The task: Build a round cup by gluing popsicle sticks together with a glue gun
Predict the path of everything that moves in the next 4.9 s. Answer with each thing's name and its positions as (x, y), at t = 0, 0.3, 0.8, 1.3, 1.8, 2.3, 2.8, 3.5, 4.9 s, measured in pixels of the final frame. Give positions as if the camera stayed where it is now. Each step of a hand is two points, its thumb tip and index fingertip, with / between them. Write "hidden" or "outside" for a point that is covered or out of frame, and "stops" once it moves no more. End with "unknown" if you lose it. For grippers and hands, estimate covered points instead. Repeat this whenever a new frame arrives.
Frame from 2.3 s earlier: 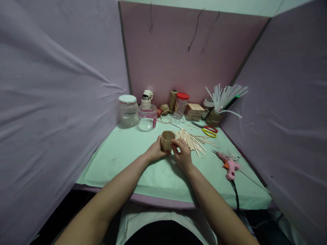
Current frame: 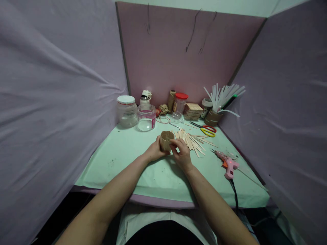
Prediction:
round popsicle-stick cup: (167, 141) (167, 141) (166, 141) (166, 141) (166, 141) (164, 141) (159, 136) (163, 139) (164, 141)
wooden popsicle stick: hidden hidden hidden hidden hidden (169, 150) (173, 154) (172, 150) (173, 163)
left hand: (169, 154)/(164, 136) (169, 154)/(165, 137) (169, 154)/(164, 137) (169, 153)/(164, 137) (169, 154)/(163, 134) (168, 150)/(162, 132) (158, 133)/(159, 131) (167, 147)/(163, 133) (173, 166)/(174, 164)
right hand: (172, 145)/(169, 140) (172, 145)/(169, 140) (172, 145)/(169, 140) (172, 145)/(169, 140) (171, 145)/(169, 141) (173, 145)/(171, 142) (182, 137)/(184, 137) (175, 141)/(174, 141) (178, 163)/(177, 163)

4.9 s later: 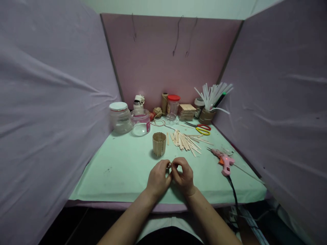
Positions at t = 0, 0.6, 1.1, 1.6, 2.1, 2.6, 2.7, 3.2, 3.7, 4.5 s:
right hand: (174, 165)/(173, 166) (172, 165)/(170, 165) (171, 165)/(170, 162) (171, 165)/(170, 162) (173, 165)/(171, 163) (173, 165)/(171, 161) (173, 165)/(171, 161) (174, 162)/(174, 154) (172, 162)/(172, 159) (184, 148)/(183, 144)

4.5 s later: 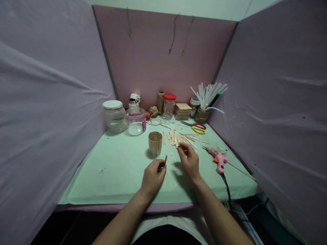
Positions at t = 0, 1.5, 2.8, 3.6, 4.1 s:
wooden popsicle stick: (166, 161) (161, 154) stops
left hand: (165, 165)/(166, 164) (160, 158)/(163, 158) stops
right hand: (180, 147)/(179, 143) (165, 157)/(164, 159) stops

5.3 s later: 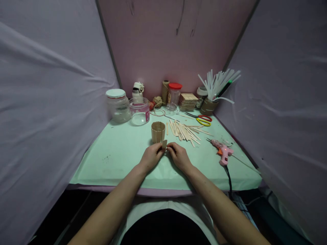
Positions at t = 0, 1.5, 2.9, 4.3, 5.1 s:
wooden popsicle stick: (166, 146) (168, 143) (164, 145) (166, 149) (190, 145)
right hand: (168, 147)/(166, 149) (164, 146)/(166, 149) (166, 145)/(165, 148) (167, 149)/(166, 148) (194, 115)/(194, 115)

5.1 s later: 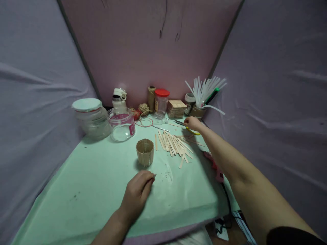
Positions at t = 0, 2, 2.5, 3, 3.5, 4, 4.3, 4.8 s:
wooden popsicle stick: hidden hidden hidden hidden (136, 166) (144, 178) (144, 181) (147, 181)
pink utility knife: hidden hidden hidden (216, 74) (164, 168) (159, 202) (157, 197) (158, 196)
right hand: (184, 124)/(183, 125) (204, 99)/(204, 102) (203, 99)/(202, 101) (229, 69)/(226, 71) (174, 183)/(172, 183) (167, 208)/(154, 214) (160, 215)/(158, 217) (163, 208)/(161, 217)

